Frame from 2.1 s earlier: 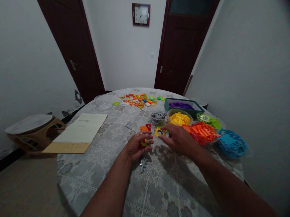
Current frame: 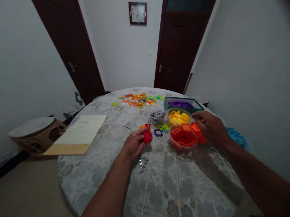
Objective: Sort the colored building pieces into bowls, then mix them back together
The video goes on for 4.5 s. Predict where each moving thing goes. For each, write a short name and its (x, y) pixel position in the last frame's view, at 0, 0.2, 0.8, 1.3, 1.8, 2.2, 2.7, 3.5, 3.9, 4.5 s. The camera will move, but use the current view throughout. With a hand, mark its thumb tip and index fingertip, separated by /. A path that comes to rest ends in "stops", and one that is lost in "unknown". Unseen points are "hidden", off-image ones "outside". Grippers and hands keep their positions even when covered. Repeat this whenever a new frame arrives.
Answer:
red toothed plate piece: (147, 137) (149, 138) (178, 125) hidden hidden hidden hidden hidden hidden hidden
grey triangular piece: (143, 163) (143, 163) (143, 163) (143, 163) (144, 165) (144, 166) (147, 159) (149, 152) (146, 112) hidden
small grey piece: (128, 126) (128, 126) (128, 126) (128, 126) (128, 126) (128, 126) (133, 132) (143, 145) (142, 112) hidden
left hand: (145, 137)/(147, 129) (147, 136)/(149, 129) (143, 131)/(145, 130) (132, 128)/(132, 127) (128, 130)/(127, 125) (127, 134)/(128, 128) (132, 129)/(129, 124) (150, 145)/(145, 144) (150, 113)/(146, 112) (141, 131)/(141, 124)
right hand: (197, 119)/(191, 117) (166, 139)/(158, 136) (182, 122)/(181, 118) (176, 126)/(174, 127) (142, 169)/(138, 161) (144, 173)/(141, 155) (148, 165)/(141, 152) (151, 155)/(148, 138) (151, 152)/(147, 139) (152, 152)/(146, 150)

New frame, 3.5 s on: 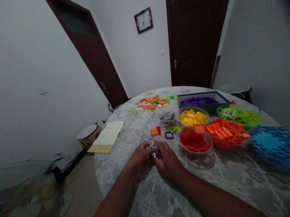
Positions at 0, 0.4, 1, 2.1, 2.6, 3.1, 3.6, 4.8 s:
grey triangular piece: (155, 154) (153, 115) hidden hidden hidden hidden hidden hidden
small grey piece: (153, 147) (152, 114) hidden hidden hidden hidden hidden hidden
orange square piece: (154, 131) (154, 131) (154, 131) (154, 131) (154, 131) (154, 131) (156, 134) (153, 149)
red triangular piece: (159, 130) (159, 130) (159, 130) (159, 130) (159, 130) (159, 130) (159, 135) (158, 139)
left hand: (156, 148)/(153, 147) (156, 116)/(154, 115) (151, 134)/(151, 127) (142, 129)/(142, 128) (159, 115)/(160, 111) (156, 123)/(156, 117) (159, 137)/(158, 132) (155, 147)/(153, 137)
right hand: (158, 158)/(153, 141) (159, 154)/(155, 142) (160, 155)/(153, 153) (161, 155)/(157, 154) (161, 155)/(156, 155) (161, 155)/(157, 155) (161, 155)/(157, 155) (166, 145)/(161, 141)

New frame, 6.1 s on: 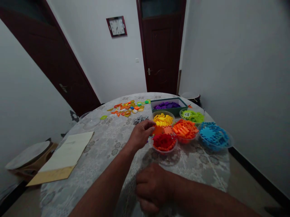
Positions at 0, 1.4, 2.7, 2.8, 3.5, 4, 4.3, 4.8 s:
orange square piece: (158, 131) (168, 131) stops
lime green toothed piece: hidden (152, 131) (141, 150) (139, 151) (139, 148) (141, 154) (142, 155) (144, 155)
left hand: (156, 128)/(156, 127) (151, 138)/(151, 135) (142, 154)/(143, 146) (140, 154)/(142, 148) (138, 156)/(142, 151) (139, 157)/(138, 141) (138, 159)/(141, 148) (138, 159)/(139, 158)
right hand: (142, 202)/(147, 197) (143, 194)/(144, 195) (142, 192)/(143, 194) (142, 184)/(142, 187) (146, 158)/(143, 149) (145, 156)/(143, 153) stops

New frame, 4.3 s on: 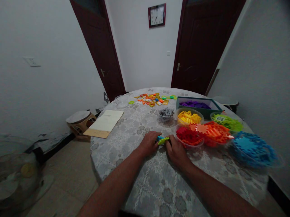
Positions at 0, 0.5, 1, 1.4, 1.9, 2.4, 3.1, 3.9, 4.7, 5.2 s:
purple square frame piece: hidden hidden hidden (151, 148) (151, 148) (150, 151) (197, 99) hidden hidden hidden
lime green toothed piece: (164, 140) (165, 141) (170, 135) (226, 114) hidden hidden hidden hidden hidden hidden
lime green toothed piece: hidden hidden hidden hidden (151, 134) (149, 133) (153, 137) stops
blue square frame piece: (160, 138) (160, 140) (161, 139) (156, 131) (154, 131) (154, 131) (154, 129) (172, 132) hidden hidden
left hand: (159, 143)/(162, 135) (159, 143)/(159, 143) (158, 139)/(159, 140) (153, 133)/(154, 133) (153, 134)/(153, 134) (152, 134)/(152, 135) (153, 131)/(153, 135) (157, 132)/(158, 136) (156, 128)/(157, 132) unknown
right hand: (167, 142)/(165, 141) (167, 142)/(165, 141) (172, 137)/(171, 138) (227, 116)/(230, 120) (215, 120)/(212, 117) (150, 152)/(146, 150) (196, 102)/(194, 97) (175, 132)/(173, 126) (276, 151)/(267, 143) (235, 137)/(229, 133)

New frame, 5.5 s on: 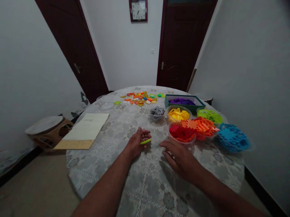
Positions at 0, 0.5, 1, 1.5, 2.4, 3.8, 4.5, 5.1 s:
lime green toothed piece: (146, 142) (131, 130) (133, 130) (134, 130) (131, 132) hidden hidden (125, 132)
clear plastic bowl: (182, 134) (182, 134) (181, 135) (180, 134) (148, 144) (140, 120) (165, 122) (165, 122)
bunch of red building pieces: (182, 133) (182, 133) (181, 133) (180, 133) (148, 141) (132, 131) (140, 126) (140, 132)
light orange square piece: (192, 124) (192, 124) (192, 124) (192, 124) (150, 128) hidden hidden hidden
left hand: (141, 126)/(149, 132) (128, 122)/(130, 126) (131, 123)/(132, 126) (132, 124)/(133, 127) (128, 123)/(132, 127) (122, 124)/(126, 122) (143, 135)/(143, 130) (151, 157)/(151, 143)
right hand: (166, 153)/(159, 147) (186, 146)/(183, 142) (192, 145)/(191, 139) (185, 145)/(186, 145) (159, 150)/(159, 150) (148, 124)/(145, 127) (182, 126)/(175, 129) (182, 126)/(175, 129)

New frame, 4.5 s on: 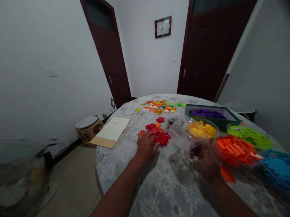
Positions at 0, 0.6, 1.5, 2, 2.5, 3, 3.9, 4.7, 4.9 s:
clear plastic bowl: (184, 134) (183, 134) (191, 159) (196, 169) (191, 158) (192, 160) (192, 160) (197, 165) (197, 165)
bunch of red building pieces: (156, 134) (156, 140) (156, 144) (156, 148) (156, 146) (156, 145) (155, 145) (155, 147) (156, 147)
left hand: (159, 144)/(159, 139) (166, 169)/(167, 154) (161, 162)/(164, 150) (154, 136)/(154, 130) (144, 137)/(145, 130) (147, 142)/(147, 136) (155, 136)/(154, 130) (171, 129)/(171, 126) (171, 127)/(169, 126)
right hand: (203, 142)/(195, 144) (203, 142)/(195, 144) (208, 149)/(200, 149) (207, 152)/(203, 154) (209, 155)/(203, 152) (206, 152)/(199, 148) (204, 153)/(198, 149) (201, 149)/(199, 148) (199, 149)/(197, 147)

